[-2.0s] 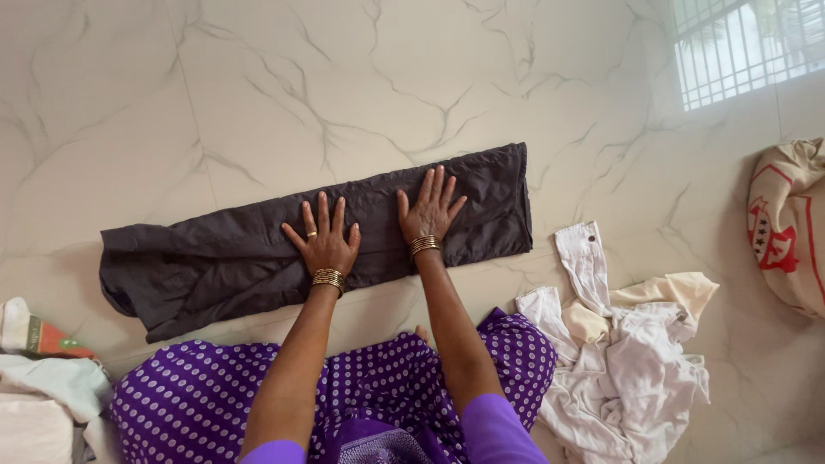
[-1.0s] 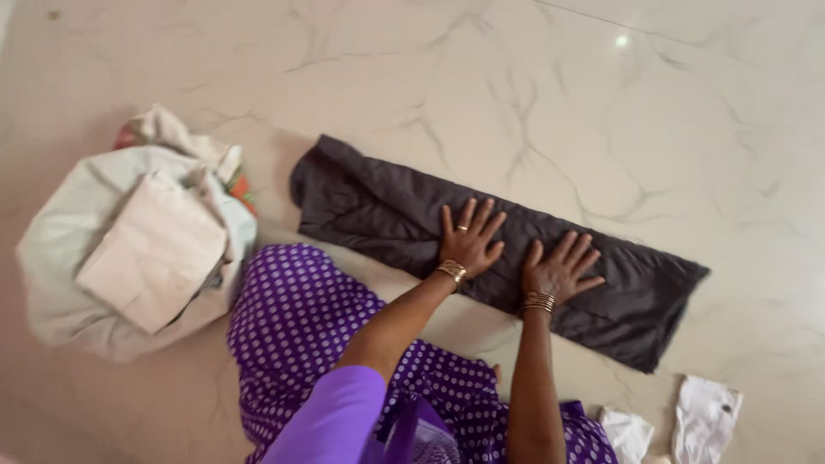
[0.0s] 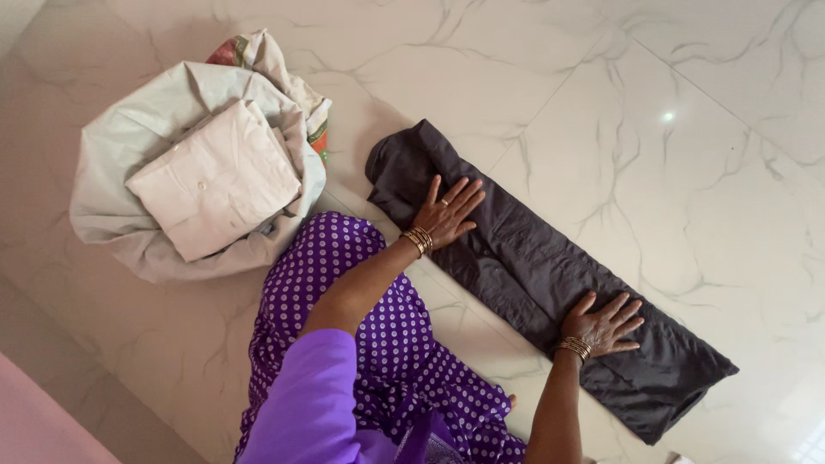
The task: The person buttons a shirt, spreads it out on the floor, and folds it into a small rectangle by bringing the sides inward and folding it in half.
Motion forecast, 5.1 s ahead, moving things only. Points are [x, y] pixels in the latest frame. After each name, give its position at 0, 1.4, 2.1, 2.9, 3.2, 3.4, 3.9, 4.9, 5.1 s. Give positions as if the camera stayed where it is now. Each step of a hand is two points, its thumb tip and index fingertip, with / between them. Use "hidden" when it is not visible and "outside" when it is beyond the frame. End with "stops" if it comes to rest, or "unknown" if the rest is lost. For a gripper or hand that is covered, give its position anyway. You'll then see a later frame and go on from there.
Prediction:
dark grey trousers: [535, 273] [535, 273] [535, 273] [535, 273] [528, 306] [532, 309] [495, 284] [468, 272] [473, 274]
left hand: [476, 224]/[483, 192] [501, 241]/[497, 211] [550, 301]/[563, 274] [546, 301]/[560, 274] [536, 313]/[548, 287] [523, 324]/[534, 308] [504, 311]/[511, 299] [517, 319]/[510, 286] [517, 313]/[520, 283]
right hand: [594, 292]/[629, 294] [587, 307]/[622, 306] [660, 350]/[698, 357] [721, 423]/[731, 431] [648, 396]/[670, 425] [647, 393]/[663, 402] [560, 332]/[596, 322] [555, 364]/[574, 369] [550, 371]/[567, 376]

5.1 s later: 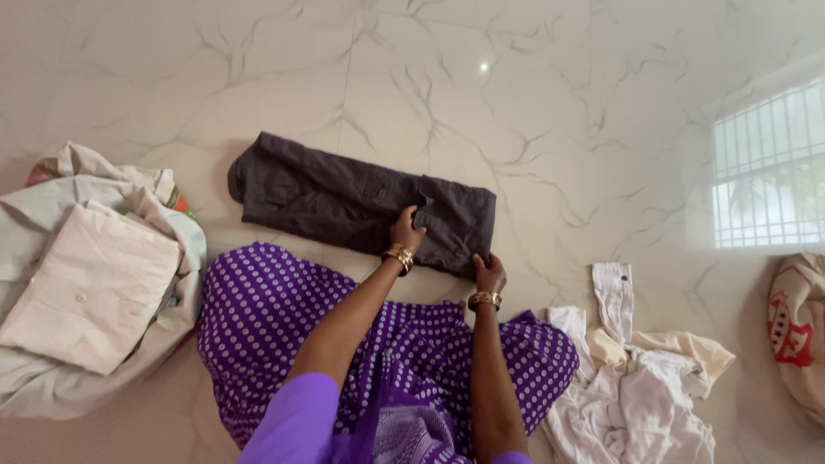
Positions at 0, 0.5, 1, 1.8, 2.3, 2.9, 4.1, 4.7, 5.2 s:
dark grey trousers: [365, 205] [361, 207] [363, 194] [357, 186] [356, 187] [362, 214] [341, 196] [363, 234] [374, 218]
left hand: [427, 226]/[415, 204] [423, 203]/[400, 192] [450, 221]/[452, 198] [441, 219]/[438, 190] [440, 215]/[434, 187] [453, 254]/[448, 228] [359, 221]/[341, 213] [385, 249]/[368, 230] [408, 226]/[406, 200]
right hand: [474, 251]/[490, 249] [485, 223]/[499, 225] [470, 215]/[483, 203] [453, 208]/[474, 193] [451, 227]/[470, 211] [473, 238]/[485, 232] [413, 230]/[441, 221] [457, 238]/[471, 227] [421, 219]/[438, 199]

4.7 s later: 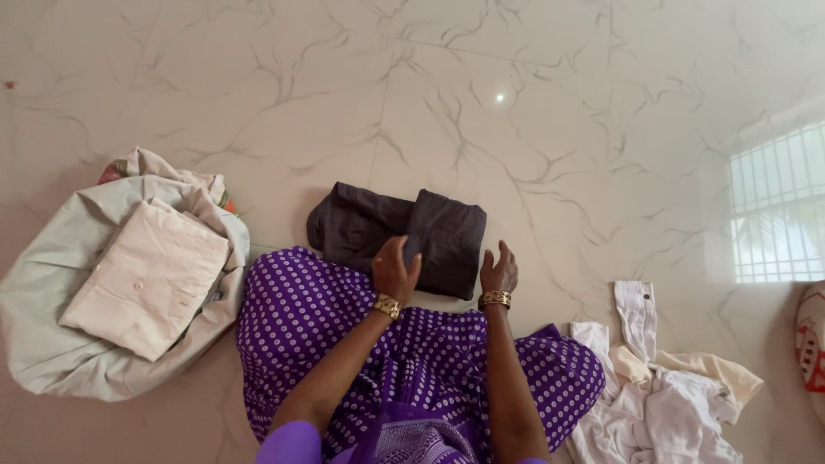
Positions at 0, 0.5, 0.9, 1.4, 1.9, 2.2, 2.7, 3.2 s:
dark grey trousers: [400, 238] [407, 230] [409, 229] [407, 230] [415, 229] [412, 223] [416, 236] [417, 232]
left hand: [419, 254]/[404, 236] [440, 237]/[439, 212] [448, 230]/[447, 205] [451, 223]/[451, 200] [445, 237]/[442, 211] [446, 257]/[447, 230] [440, 278]/[437, 249] [448, 286]/[443, 259]
right hand: [486, 250]/[501, 240] [452, 230]/[469, 213] [453, 229]/[470, 212] [453, 226]/[462, 205] [465, 236]/[485, 219] [451, 255]/[470, 234] [450, 267]/[470, 245] [489, 265]/[501, 252]

